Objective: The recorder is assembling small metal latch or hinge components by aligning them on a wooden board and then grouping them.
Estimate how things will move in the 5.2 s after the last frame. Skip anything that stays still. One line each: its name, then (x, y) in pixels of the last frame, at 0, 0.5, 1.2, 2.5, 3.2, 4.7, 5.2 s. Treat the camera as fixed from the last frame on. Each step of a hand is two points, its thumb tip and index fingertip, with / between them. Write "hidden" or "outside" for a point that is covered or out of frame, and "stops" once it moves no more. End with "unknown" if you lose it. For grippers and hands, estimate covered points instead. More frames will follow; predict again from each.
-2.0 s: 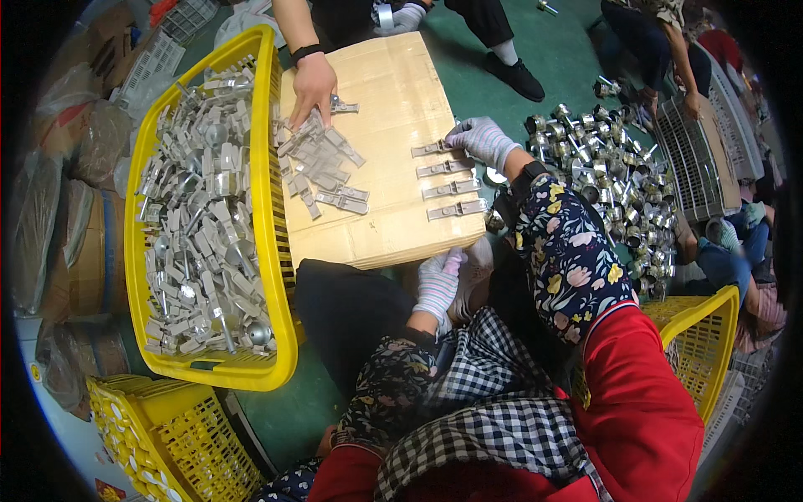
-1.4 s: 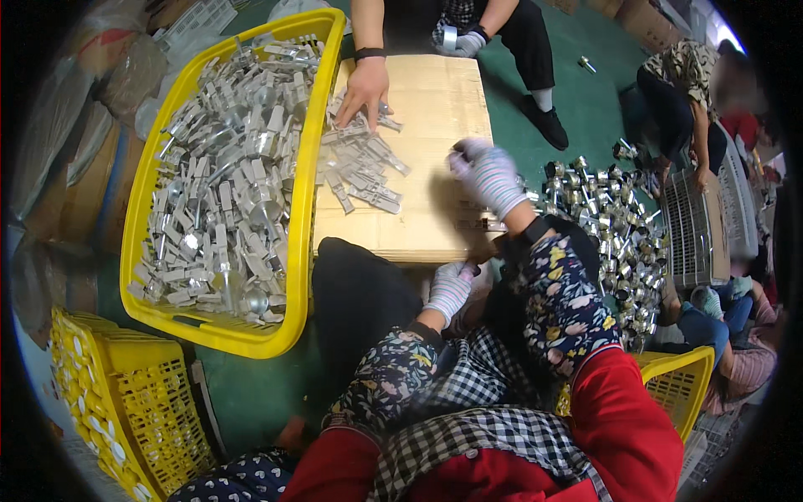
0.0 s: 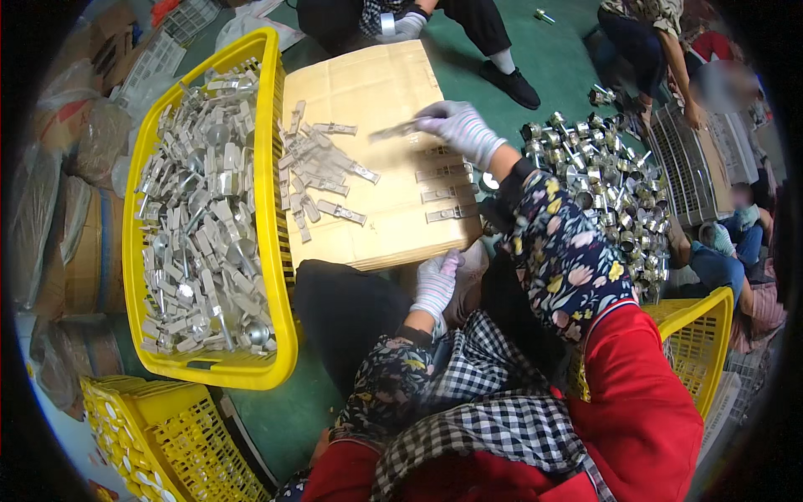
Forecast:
grey metal latch clip: (394, 131) (427, 131) (425, 135) (433, 135) stops
grey metal latch clip: (356, 168) (356, 168) (356, 168) hidden (421, 118) (427, 120) (427, 120)
left hand: (453, 251)/(458, 259) (452, 255)/(460, 265) (453, 256)/(460, 266) (468, 261)/(471, 261) (454, 259)/(462, 270) (449, 254)/(454, 265) (434, 248)/(433, 251)
right hand: (417, 127)/(417, 123) (445, 122)/(445, 122) (443, 126)/(442, 126) (373, 153)/(370, 143) (435, 112)/(437, 113) (507, 86)/(512, 92) (514, 303)/(518, 301)

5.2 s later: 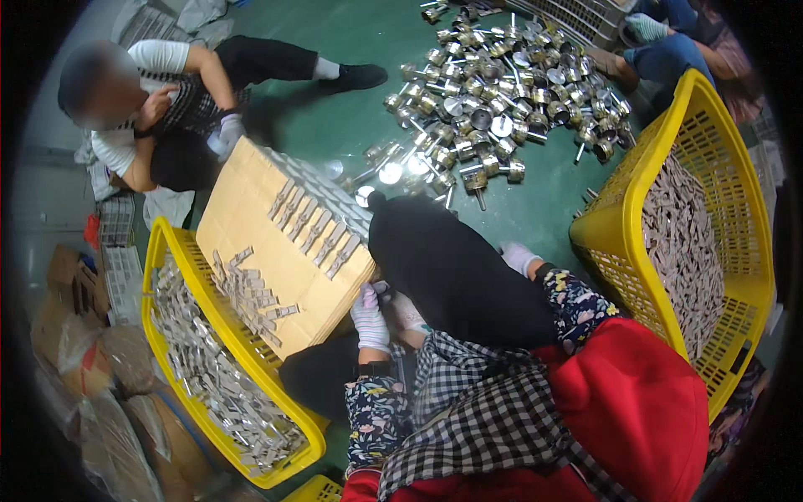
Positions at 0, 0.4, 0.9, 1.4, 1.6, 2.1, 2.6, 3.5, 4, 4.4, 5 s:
metal cup with stem: hidden hidden hidden (506, 181) (447, 110) (327, 251) (322, 265) (318, 263) (324, 257) (328, 251) (319, 241)
left hand: (364, 285)/(375, 280) (364, 293)/(382, 293) (386, 289)/(381, 279) (378, 282)/(400, 280) (379, 274)/(393, 271) (390, 263)/(399, 258) (385, 265)/(405, 266) (252, 286)/(270, 278) (339, 258)/(317, 259) (324, 243)/(325, 244) (308, 232)/(317, 235)
right hand: (494, 256)/(501, 249) (417, 215)/(421, 212) (474, 206)/(486, 216) (491, 168)/(480, 166) (463, 95)/(442, 86) (350, 257)/(310, 233) (341, 260)/(301, 253) (343, 265)/(306, 256) (315, 254)/(318, 241) (336, 265)/(299, 231) (332, 260)/(301, 221)

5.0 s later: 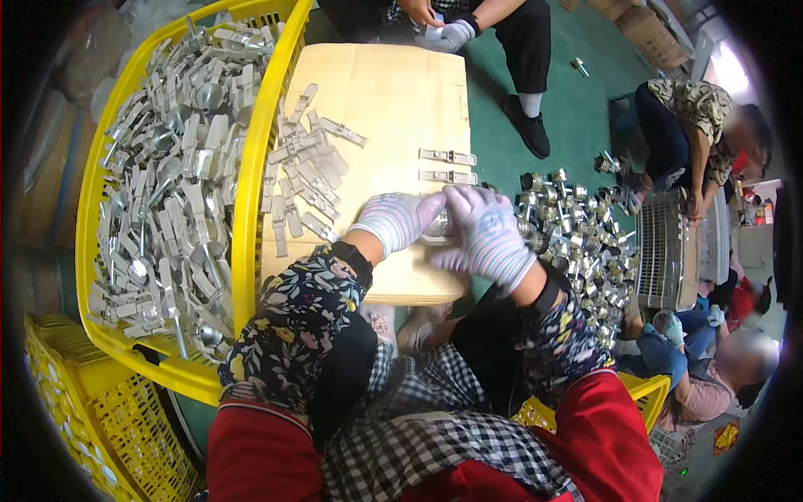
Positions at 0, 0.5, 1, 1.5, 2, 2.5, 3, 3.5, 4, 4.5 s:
metal cup with stem: (438, 223) (444, 213) (435, 194) (438, 196) (440, 196) (439, 186) (442, 169) (434, 157) (432, 133) (425, 108)
left hand: (441, 207)/(426, 208) (435, 204)/(426, 203) (437, 163)/(426, 189) (423, 155)/(418, 189) (401, 98)/(383, 140) (403, 101)/(382, 133) (432, 140)/(417, 156) (430, 137)/(422, 151) (432, 110)/(423, 117) (423, 78)/(418, 88)
right hand: (437, 254)/(451, 196) (438, 228)/(456, 197) (438, 196)/(445, 152) (440, 207)/(443, 166) (444, 209)/(443, 162) (446, 201)/(450, 162) (445, 188)/(450, 159) (438, 173)/(446, 123) (444, 136)/(454, 117) (438, 114)/(436, 86)

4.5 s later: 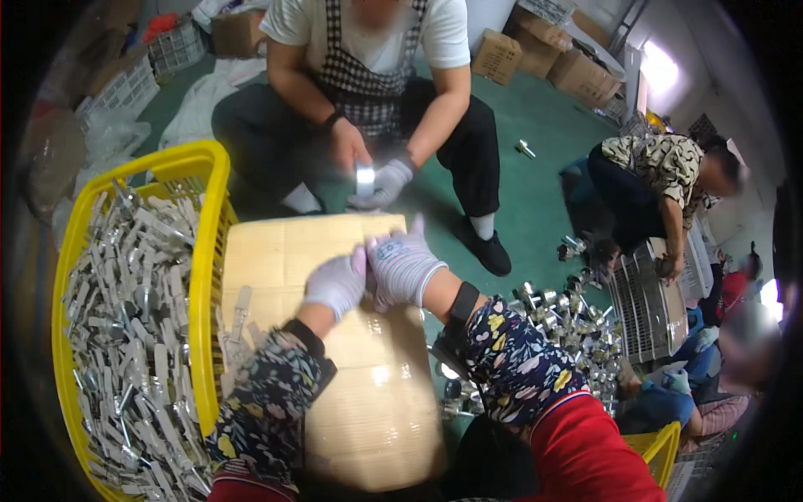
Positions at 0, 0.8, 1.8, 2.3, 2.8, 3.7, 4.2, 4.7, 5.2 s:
metal cup with stem: (370, 284) (395, 419) (378, 378) (379, 345) (368, 292) (380, 333) (368, 277) (376, 271) (377, 241)
left hand: (363, 247)/(360, 252) (379, 398)/(371, 388) (376, 352)/(369, 342) (376, 323)/(371, 319) (374, 266)/(373, 270) (373, 301)/(366, 320) (368, 247)/(362, 256) (367, 255)/(365, 247) (372, 219)/(364, 230)
right hand: (385, 297)/(379, 256) (395, 441)/(386, 402) (384, 379)/(394, 345) (389, 350)/(396, 316) (387, 306)/(392, 264) (390, 347)/(394, 305) (380, 285)/(380, 241) (386, 287)/(394, 249) (385, 258)/(387, 222)

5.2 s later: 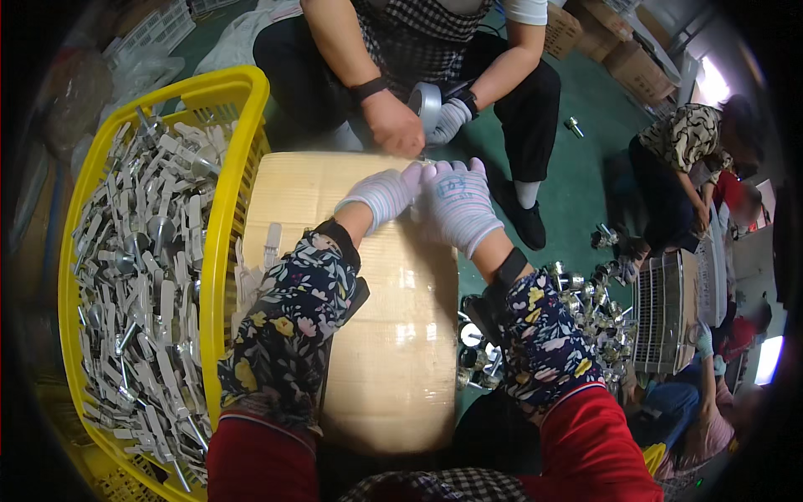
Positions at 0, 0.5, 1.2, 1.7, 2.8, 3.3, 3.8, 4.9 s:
metal cup with stem: (422, 195) (404, 272) (406, 500) outside outside outside outside outside
left hand: (420, 170)/(408, 181) (406, 245)/(398, 269) outside outside outside outside outside outside
right hand: (428, 213)/(436, 176) (423, 293)/(430, 260) (561, 489)/(429, 472) outside outside outside outside outside

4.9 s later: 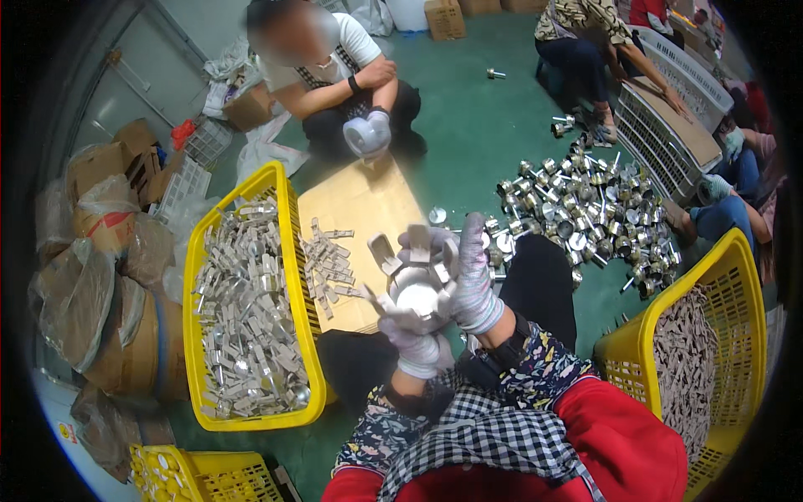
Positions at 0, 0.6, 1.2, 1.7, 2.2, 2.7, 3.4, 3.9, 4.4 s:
metal cup with stem: (418, 291) (407, 306) (402, 278) (408, 253) (415, 277) (424, 282) (383, 297) (286, 273) hidden
left hand: (400, 310)/(396, 273) (310, 302)/(370, 263) (332, 287)/(353, 248) (370, 285)/(405, 245) (375, 302)/(424, 288) (434, 294)/(443, 300) (386, 321)/(411, 322) (303, 300)/(304, 292) (305, 252)/(306, 264)
right hand: (486, 215)/(410, 234) (405, 360)/(421, 250) (390, 318)/(420, 240) (401, 270)/(407, 242) (444, 262)/(406, 261) (429, 270)/(432, 288) (393, 279)/(381, 283) (437, 262)/(433, 264) (436, 287)/(430, 279)

